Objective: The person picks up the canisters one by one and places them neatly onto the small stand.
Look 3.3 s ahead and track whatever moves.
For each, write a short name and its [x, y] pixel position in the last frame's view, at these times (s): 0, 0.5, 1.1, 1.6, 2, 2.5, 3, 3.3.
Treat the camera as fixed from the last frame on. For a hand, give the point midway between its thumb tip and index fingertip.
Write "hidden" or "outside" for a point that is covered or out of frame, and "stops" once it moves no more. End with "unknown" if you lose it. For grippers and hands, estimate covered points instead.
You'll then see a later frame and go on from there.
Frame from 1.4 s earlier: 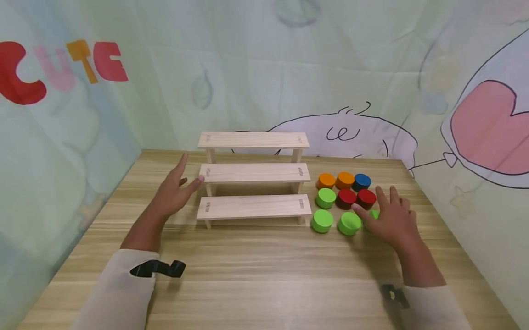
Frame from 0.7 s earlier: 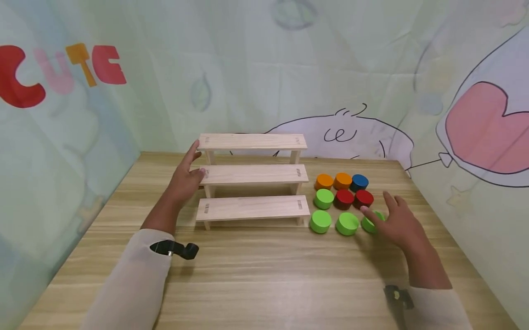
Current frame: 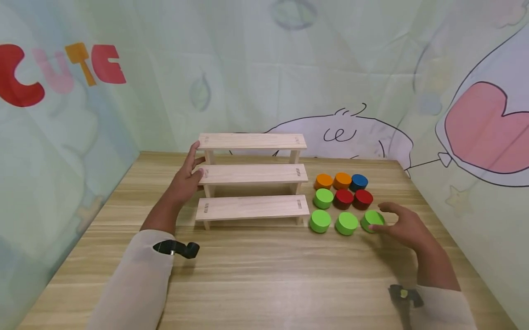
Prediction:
green round canister: [373, 221] [372, 221] [372, 221] [374, 220] [376, 212] [370, 200] [350, 176] [327, 155]
right hand: [361, 215] [361, 220] [362, 221] [364, 218] [364, 211] [359, 199] [340, 176] [320, 154]

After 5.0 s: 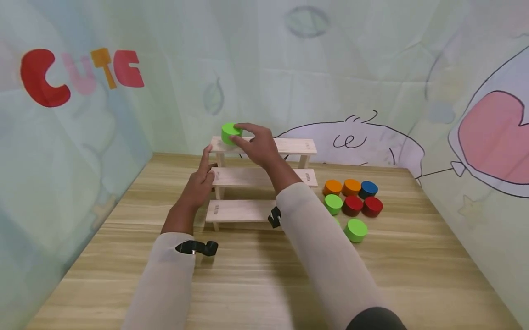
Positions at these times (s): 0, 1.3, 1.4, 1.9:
right hand: [223, 132] [224, 134] [226, 134] [258, 134]

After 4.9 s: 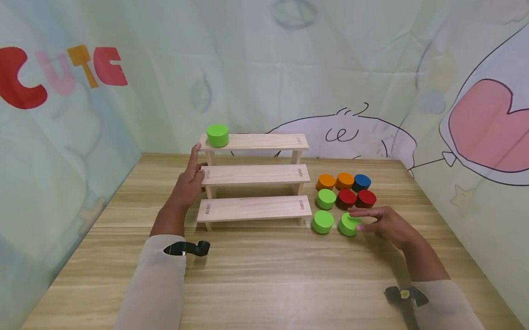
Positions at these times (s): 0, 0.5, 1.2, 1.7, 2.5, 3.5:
green round canister: [349, 224] [349, 223] [349, 219] [353, 206] [350, 190] [325, 139]
right hand: [340, 220] [339, 223] [341, 216] [345, 205] [343, 194] [319, 141]

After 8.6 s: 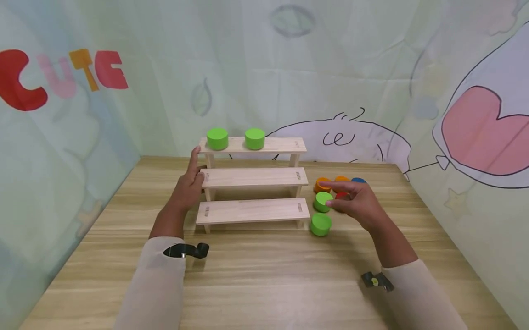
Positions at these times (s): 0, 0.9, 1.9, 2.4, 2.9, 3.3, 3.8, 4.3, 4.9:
green round canister: [321, 224] [321, 224] [321, 224] [321, 224] [322, 216] [325, 203] [331, 193] [336, 188] [332, 178]
right hand: [313, 193] [312, 213] [313, 225] [313, 224] [313, 216] [317, 203] [325, 194] [330, 190] [327, 181]

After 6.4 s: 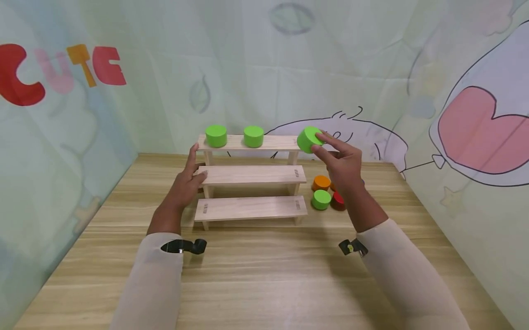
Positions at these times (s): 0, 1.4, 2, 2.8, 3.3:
green round canister: [309, 139] [301, 129] [289, 136] stops
left hand: [193, 158] [197, 183] stops
right hand: [305, 141] [294, 128] [278, 134] [279, 133] [296, 135]

